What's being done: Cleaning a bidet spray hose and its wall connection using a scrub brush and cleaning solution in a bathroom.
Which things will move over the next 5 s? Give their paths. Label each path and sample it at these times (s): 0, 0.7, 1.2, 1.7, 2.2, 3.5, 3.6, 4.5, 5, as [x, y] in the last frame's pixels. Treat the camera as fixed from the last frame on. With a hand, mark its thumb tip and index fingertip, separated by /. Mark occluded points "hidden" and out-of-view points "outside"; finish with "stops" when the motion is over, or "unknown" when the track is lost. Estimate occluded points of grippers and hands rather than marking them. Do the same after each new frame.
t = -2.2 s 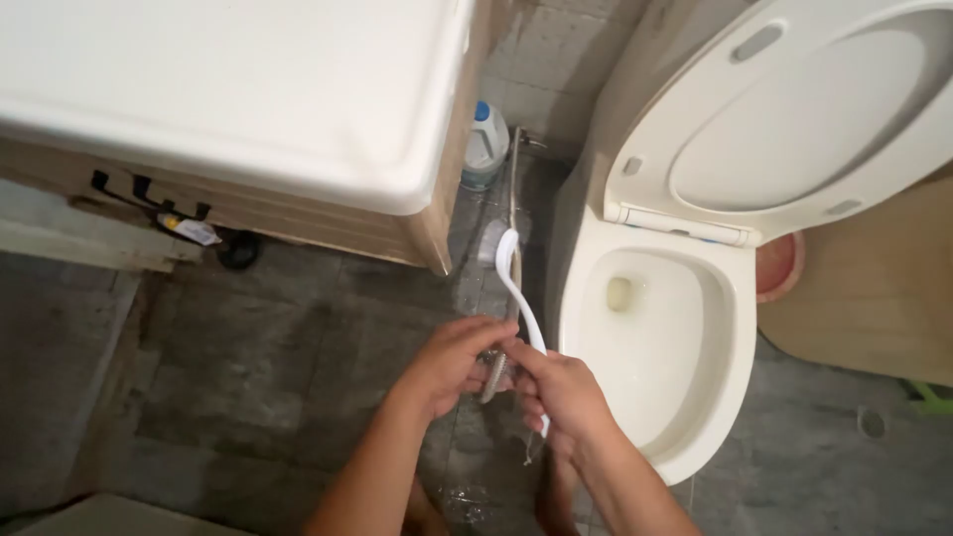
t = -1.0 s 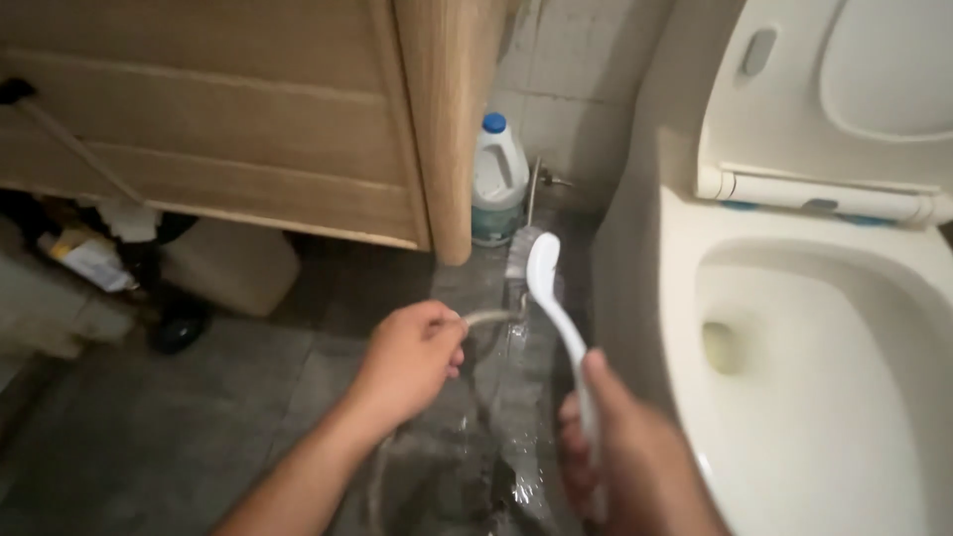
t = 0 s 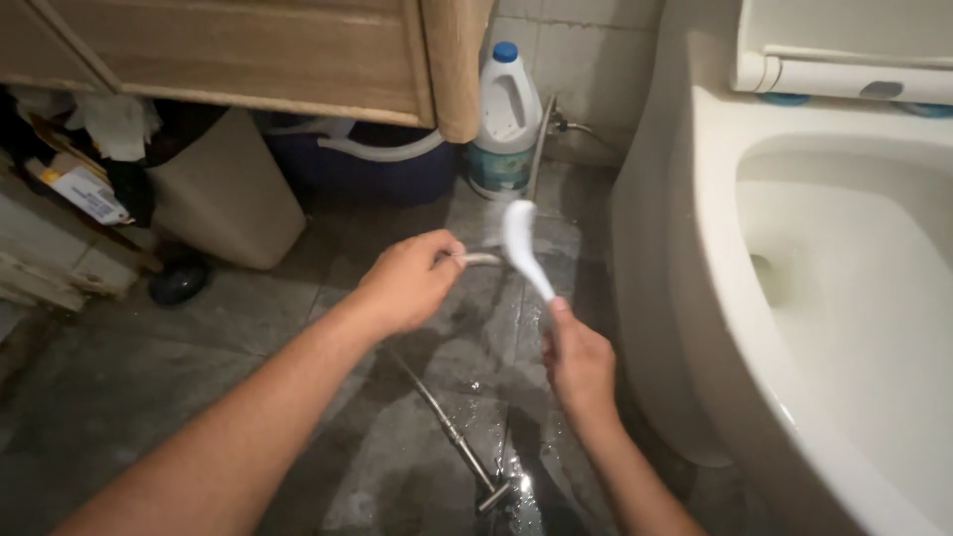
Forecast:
white scrub brush: [536, 275] [517, 290] [546, 278] [541, 235] [495, 249] [511, 245] [488, 263] [452, 286] [452, 272]
metal bidet hose with sprayer: [462, 259] [436, 289] [411, 291] [408, 309] [398, 314] [377, 260] [375, 258] [387, 274] [375, 286]
left hand: [459, 260]/[458, 257] [429, 291]/[423, 303] [400, 296]/[400, 314] [393, 318]/[383, 336] [382, 329]/[367, 344] [367, 259]/[378, 282] [368, 252]/[377, 274] [387, 287]/[379, 299] [370, 308]/[359, 300]
right hand: [559, 304]/[546, 348] [546, 316]/[550, 357] [563, 297]/[566, 331] [558, 261]/[555, 302] [517, 270]/[536, 303] [528, 283]/[516, 322] [510, 303]/[500, 338] [482, 321]/[481, 349] [481, 301]/[494, 327]

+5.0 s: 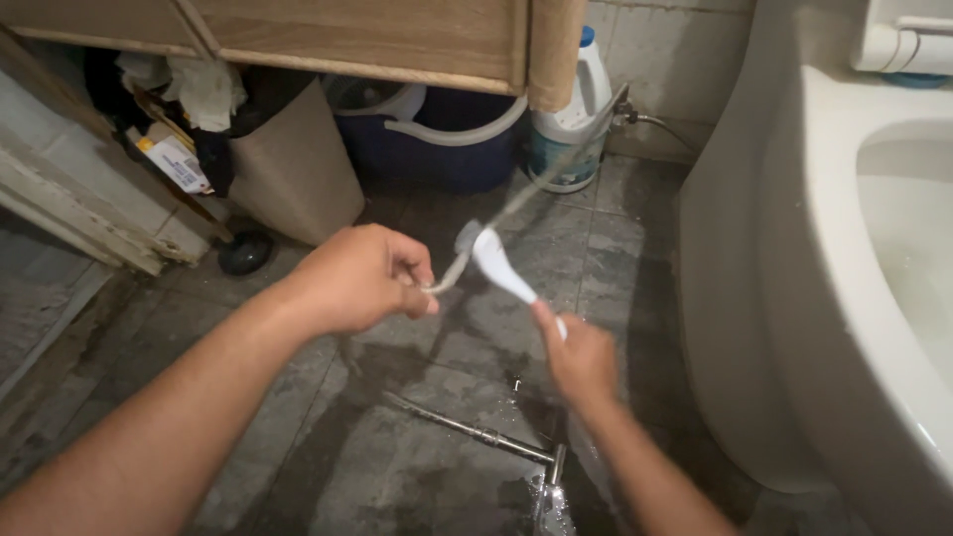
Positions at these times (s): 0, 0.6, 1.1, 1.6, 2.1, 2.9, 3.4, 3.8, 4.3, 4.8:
white scrub brush: [509, 280] [515, 274] [587, 189] [575, 183] [566, 182] [483, 260] [534, 243] [559, 202] [539, 225] [535, 236]
metal bidet hose with sprayer: [436, 287] [444, 303] [464, 328] [463, 303] [450, 285] [440, 273] [441, 307] [440, 313] [431, 299] [442, 270]
left hand: [430, 311]/[418, 301] [423, 309]/[435, 303] [439, 348]/[450, 320] [456, 319]/[438, 332] [446, 295]/[425, 332] [439, 287]/[419, 311] [428, 329]/[414, 302] [421, 339]/[411, 310] [418, 320]/[408, 295] [439, 282]/[419, 301]
right hand: [540, 312]/[551, 341] [535, 286]/[577, 314] [595, 199]/[623, 222] [582, 202]/[606, 223] [576, 196]/[596, 225] [518, 282]/[554, 332] [552, 260]/[585, 305] [578, 216]/[605, 244] [559, 242]/[583, 281] [567, 256]/[591, 304]

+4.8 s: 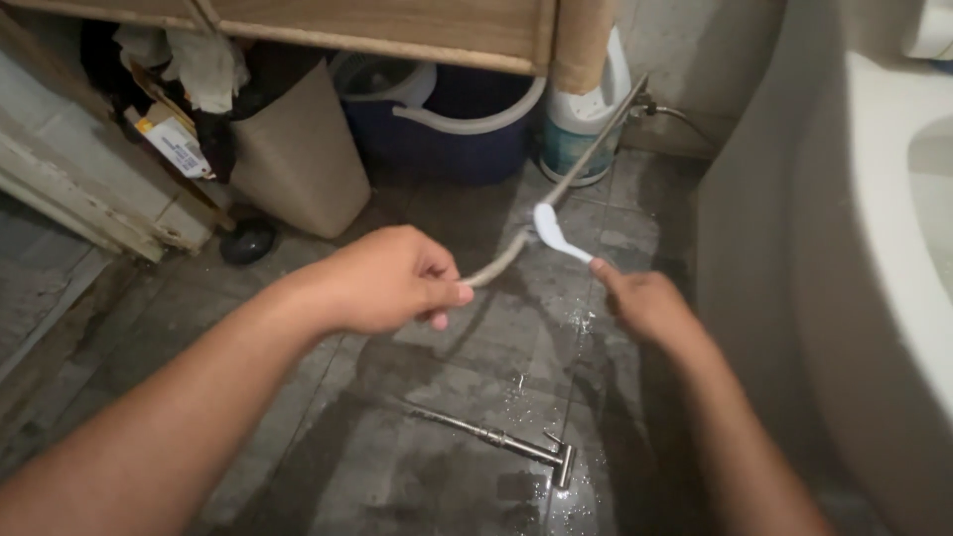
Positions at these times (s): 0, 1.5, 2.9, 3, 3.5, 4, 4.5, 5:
white scrub brush: [561, 244] [501, 286] [590, 207] [600, 206] [605, 223] [639, 218] [611, 216] [583, 224]
metal bidet hose with sprayer: [471, 283] [445, 261] [477, 320] [475, 314] [468, 323] [459, 331] [477, 341] [471, 335]
left hand: [467, 296]/[444, 315] [452, 258]/[451, 290] [471, 340]/[444, 351] [480, 339]/[435, 335] [457, 357]/[430, 335] [445, 360]/[427, 336] [462, 372]/[446, 339] [449, 368]/[436, 330]
right hand: [595, 267]/[619, 318] [544, 327]/[552, 380] [637, 235]/[634, 275] [624, 234]/[631, 262] [625, 243]/[640, 281] [649, 247]/[658, 282] [621, 244]/[647, 269] [600, 247]/[636, 269]

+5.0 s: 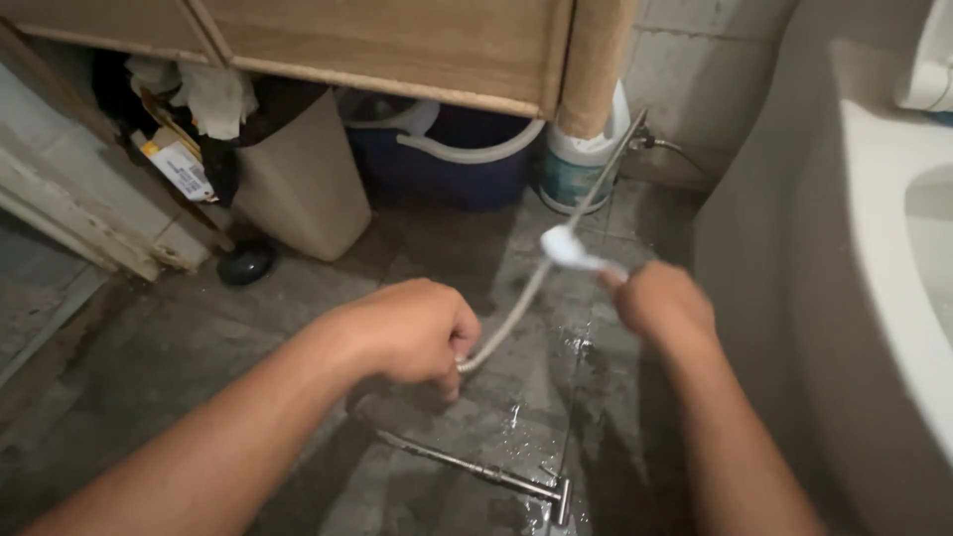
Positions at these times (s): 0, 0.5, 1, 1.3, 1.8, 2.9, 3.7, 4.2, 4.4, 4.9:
white scrub brush: [578, 258] [549, 285] [575, 282] [592, 271] [658, 270] [599, 259] [642, 243] [631, 194] [627, 220] [638, 216]
metal bidet hose with sprayer: [468, 365] [466, 346] [489, 393] [532, 394] [583, 281] [538, 284] [584, 291] [579, 301] stops
left hand: [445, 398]/[434, 359] [458, 360]/[438, 371] [476, 419]/[461, 422] [540, 408]/[495, 409] [587, 293]/[574, 294] [539, 290]/[533, 307] [584, 306]/[584, 317] [579, 312]/[577, 319] [575, 310]/[575, 315] [567, 305]/[583, 296]
right hand: [594, 280]/[629, 303] [583, 307]/[615, 350] [556, 310]/[552, 329] [567, 307]/[573, 321] [654, 304]/[622, 325] [616, 279]/[627, 312] [653, 258]/[668, 289] [637, 210]/[641, 235] [643, 229]/[659, 256] [639, 228]/[654, 250]

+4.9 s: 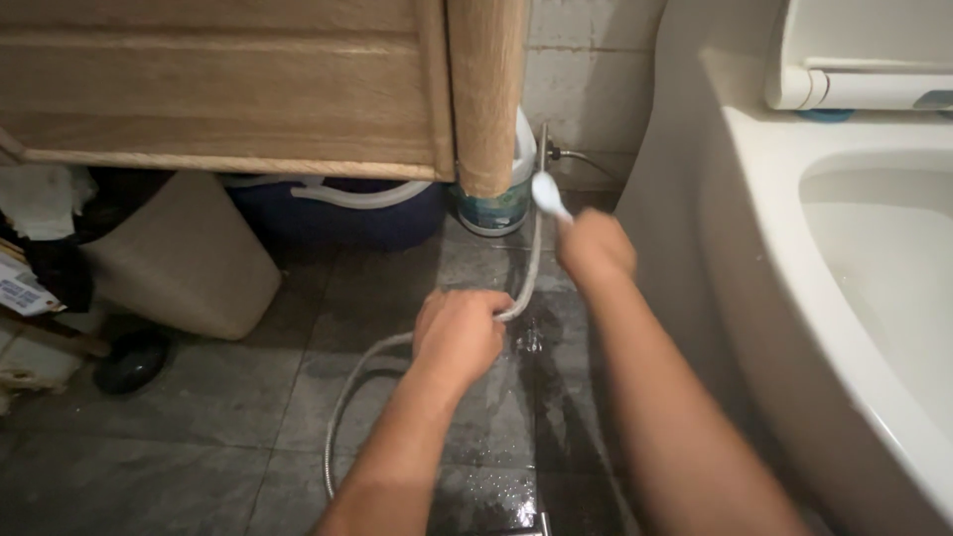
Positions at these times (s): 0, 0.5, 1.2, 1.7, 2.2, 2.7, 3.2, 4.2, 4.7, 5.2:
white scrub brush: [555, 207] [543, 193] [541, 213] [548, 204] [545, 219] [548, 157] [528, 167] [546, 161] [543, 202] [530, 204]
metal bidet hose with sprayer: [509, 314] [511, 307] [516, 312] [522, 324] [518, 325] [506, 311] [494, 303] [493, 288] [494, 293] [508, 310]
white bleach jug with blue cap: [509, 182] [509, 182] [509, 182] [509, 182] [509, 182] [509, 182] [509, 182] [490, 198] [482, 210] [474, 221]
left hand: [498, 324]/[513, 310] [490, 322]/[506, 316] [510, 314]/[519, 338] [527, 337]/[516, 347] [500, 334]/[513, 331] [511, 322]/[504, 312] [503, 310]/[494, 302] [502, 297]/[490, 292] [497, 304]/[485, 294] [507, 315]/[498, 316]
right hand: [559, 221]/[577, 240] [550, 215]/[562, 224] [560, 240]/[544, 269] [564, 227]/[555, 259] [552, 241]/[564, 254] [549, 186]/[555, 178] [540, 187]/[544, 179] [557, 183]/[556, 175] [558, 215]/[559, 213] [536, 222]/[540, 220]

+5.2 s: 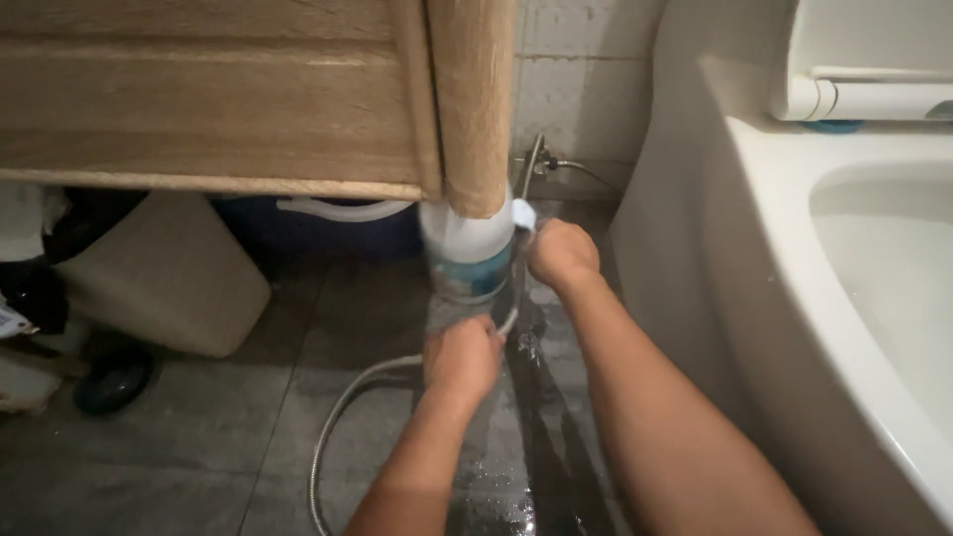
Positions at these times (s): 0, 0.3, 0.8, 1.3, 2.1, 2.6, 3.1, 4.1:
white scrub brush: [526, 219] [497, 256] [508, 239] [529, 287] [531, 268] [509, 295] [503, 275] [528, 287]
metal bidet hose with sprayer: [502, 331] [499, 344] [493, 326] [476, 336] [476, 326] [477, 316] [471, 315] [496, 345]
white bleach jug with blue cap: [468, 238] [425, 252] [374, 257] stops
left hand: [500, 336]/[491, 337] [492, 343]/[486, 342] [488, 326]/[474, 333] [479, 347]/[464, 337] [476, 330]/[463, 352] [471, 314]/[475, 340] [468, 317]/[469, 348] [505, 363]/[491, 350]
right hand: [532, 238]/[537, 235] [513, 270]/[517, 268] [529, 265]/[535, 253] [555, 308]/[563, 310] [547, 282]/[555, 287] [528, 326]/[539, 328] [529, 294]/[533, 299] [541, 319]/[550, 322]

